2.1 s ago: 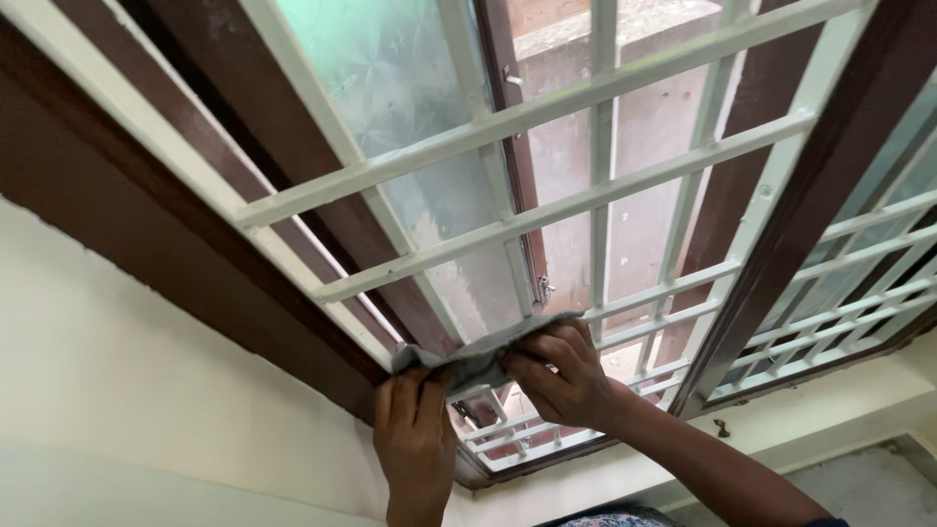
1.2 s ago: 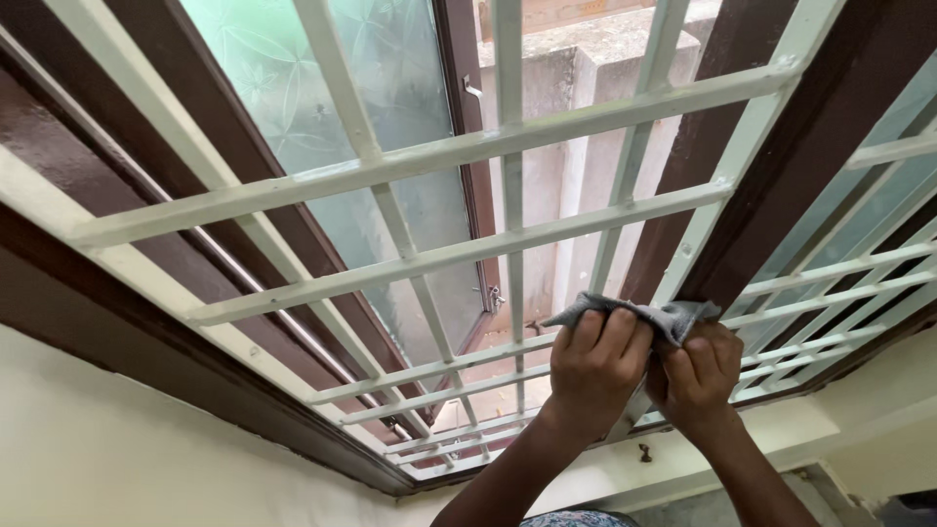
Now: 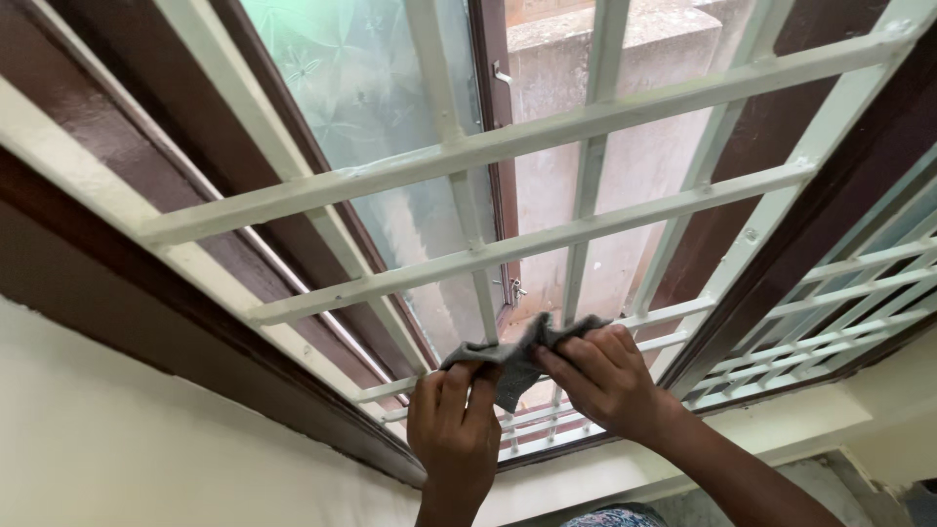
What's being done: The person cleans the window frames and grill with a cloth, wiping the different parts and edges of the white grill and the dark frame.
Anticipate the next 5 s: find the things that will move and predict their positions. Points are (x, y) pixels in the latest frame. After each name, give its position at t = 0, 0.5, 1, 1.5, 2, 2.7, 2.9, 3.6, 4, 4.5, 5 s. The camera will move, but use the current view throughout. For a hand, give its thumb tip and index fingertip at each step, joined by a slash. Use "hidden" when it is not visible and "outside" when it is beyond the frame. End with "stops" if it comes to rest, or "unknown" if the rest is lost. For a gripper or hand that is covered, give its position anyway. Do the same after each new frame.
grey cleaning cloth: (515, 359) (443, 389) (438, 403) (469, 392) (656, 324) (538, 364) (502, 378) (471, 400) (472, 392) (528, 404) (571, 408)
left hand: (484, 380)/(488, 367) (430, 428)/(435, 408) (430, 426)/(431, 405) (483, 404)/(485, 404) (663, 349)/(668, 341) (527, 384)/(532, 370) (484, 389)/(488, 386) (457, 411)/(463, 396) (471, 413)/(478, 394) (539, 415)/(542, 402) (581, 421)/(581, 404)
right hand: (548, 362)/(541, 349) (481, 420)/(466, 398) (472, 425)/(456, 390) (507, 408)/(492, 387) (665, 346)/(670, 324) (564, 375)/(566, 360) (529, 381)/(529, 365) (490, 413)/(490, 398) (500, 417)/(492, 391) (549, 414)/(544, 407) (601, 418)/(592, 401)

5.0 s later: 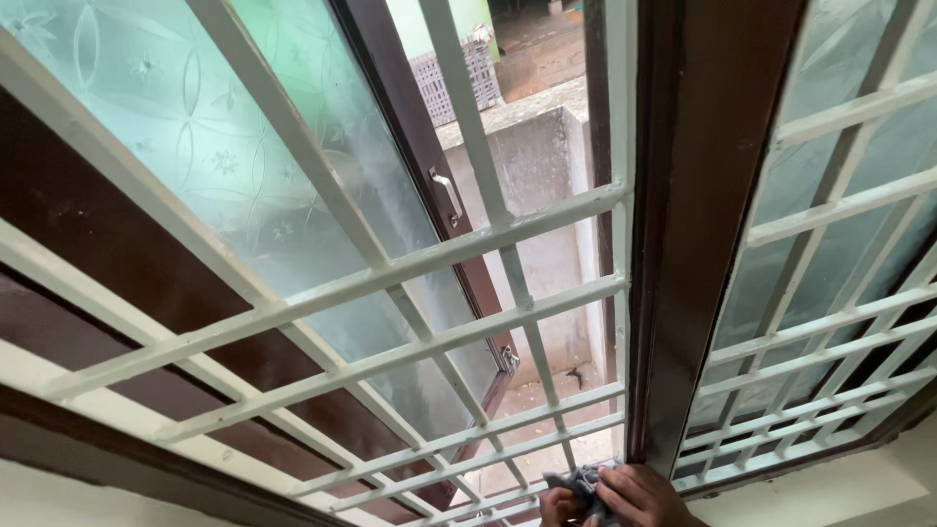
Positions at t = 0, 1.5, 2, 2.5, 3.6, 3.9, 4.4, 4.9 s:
grey cleaning cloth: (583, 490) (519, 510) (504, 488) (509, 467) (510, 458) (506, 458) (506, 481) (505, 479)
left hand: (596, 505)/(594, 485) outside (489, 517)/(446, 491) (504, 460)/(488, 442) (500, 443)/(470, 415) (499, 458)/(493, 444) (494, 453)/(468, 429) (493, 475)/(484, 457)
right hand: (612, 503)/(601, 483) (582, 485)/(575, 471) (530, 497)/(541, 446) (523, 450)/(513, 439) (514, 435)/(507, 433) (513, 446)/(514, 444) (507, 455)/(499, 450) (512, 463)/(506, 456)

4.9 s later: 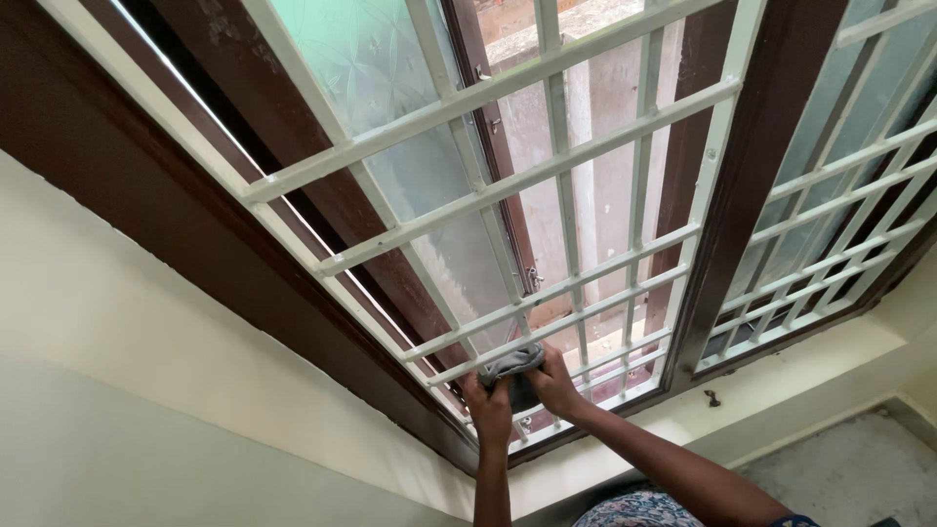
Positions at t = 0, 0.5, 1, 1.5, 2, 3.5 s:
grey cleaning cloth: (514, 375) (511, 371) (504, 380) (507, 370) (557, 384) (550, 356)
left hand: (503, 373)/(493, 360) (500, 374)/(495, 362) (486, 370)/(479, 356) (491, 374)/(458, 360) (525, 402)/(513, 394) (549, 354)/(537, 345)
right hand: (519, 359)/(514, 355) (514, 361)/(511, 353) (507, 357)/(499, 348) (523, 355)/(521, 325) (589, 376)/(587, 367) (565, 349)/(560, 345)

